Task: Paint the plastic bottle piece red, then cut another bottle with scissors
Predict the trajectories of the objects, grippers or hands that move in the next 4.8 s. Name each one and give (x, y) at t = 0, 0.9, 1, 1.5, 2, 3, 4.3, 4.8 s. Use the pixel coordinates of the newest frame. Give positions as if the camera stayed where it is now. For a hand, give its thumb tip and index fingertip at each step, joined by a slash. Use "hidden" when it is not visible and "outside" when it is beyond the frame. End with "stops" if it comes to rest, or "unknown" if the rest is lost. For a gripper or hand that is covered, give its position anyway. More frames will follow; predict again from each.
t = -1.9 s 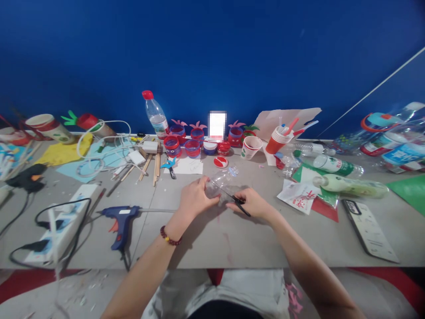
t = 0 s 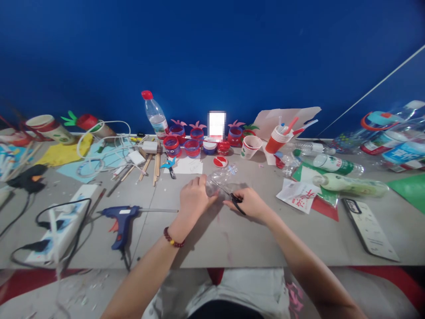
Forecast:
left hand: (215, 190)/(205, 177) (215, 190)/(206, 175) (215, 191)/(205, 175) (215, 192)/(206, 176) (213, 189)/(203, 175) (215, 188)/(205, 175) (217, 190)/(210, 167) (217, 188)/(209, 167)

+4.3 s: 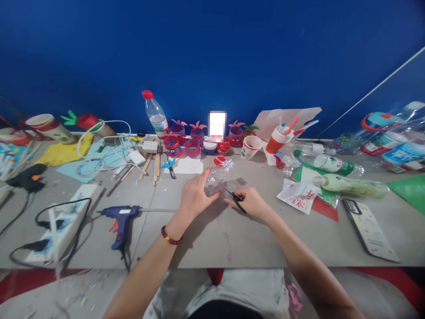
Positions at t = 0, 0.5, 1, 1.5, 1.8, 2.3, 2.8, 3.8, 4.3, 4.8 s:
clear plastic bottle: (216, 178) (216, 176) (216, 176) (217, 175) (220, 175) (220, 176) (216, 176) (219, 180) (213, 185) (209, 183)
black-handled scissors: (233, 195) (233, 194) (233, 194) (232, 195) (231, 194) (231, 193) (230, 193) (232, 193) (238, 188) (236, 184)
left hand: (217, 190)/(211, 168) (218, 188)/(209, 167) (218, 188)/(211, 168) (219, 187)/(208, 171) (218, 187)/(212, 167) (218, 187)/(212, 165) (217, 188)/(208, 169) (221, 191)/(212, 180) (220, 190)/(210, 171) (217, 185)/(205, 168)
right hand: (223, 201)/(244, 204) (224, 199)/(244, 203) (223, 199)/(244, 204) (223, 201)/(244, 203) (224, 200)/(243, 203) (223, 198)/(242, 204) (222, 199)/(241, 205) (223, 198)/(242, 204) (226, 189)/(241, 201) (230, 191)/(240, 194)

